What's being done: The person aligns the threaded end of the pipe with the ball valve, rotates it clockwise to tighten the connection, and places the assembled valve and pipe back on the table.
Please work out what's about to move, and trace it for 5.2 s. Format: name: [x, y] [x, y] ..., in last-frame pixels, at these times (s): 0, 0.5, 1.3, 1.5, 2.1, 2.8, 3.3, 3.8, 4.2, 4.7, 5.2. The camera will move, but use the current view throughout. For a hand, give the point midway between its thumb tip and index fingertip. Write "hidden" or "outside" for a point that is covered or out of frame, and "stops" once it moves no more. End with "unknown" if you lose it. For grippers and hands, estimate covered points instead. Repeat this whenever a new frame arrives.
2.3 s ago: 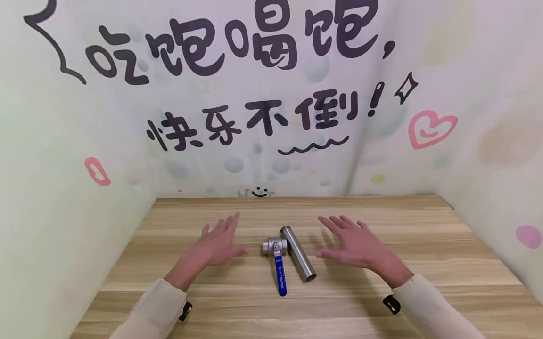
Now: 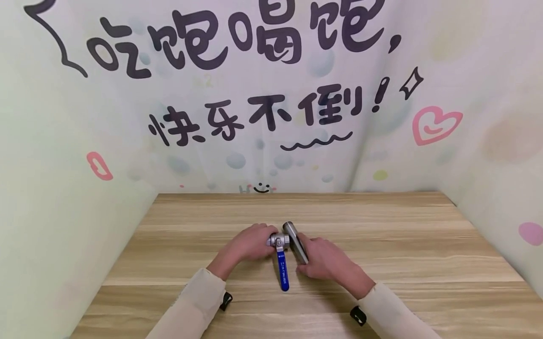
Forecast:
ball valve with blue handle: [279, 246] [280, 246] [282, 240] [281, 239] [283, 223] [263, 208] [264, 220] stops
threaded steel pipe: [298, 247] [299, 245] [304, 232] [305, 227] [306, 213] [315, 202] [304, 217] stops
left hand: [275, 242] [274, 244] [277, 238] [277, 239] [275, 222] [257, 203] [259, 215] stops
right hand: [296, 252] [300, 250] [310, 235] [311, 228] [311, 207] [329, 198] [319, 213] stops

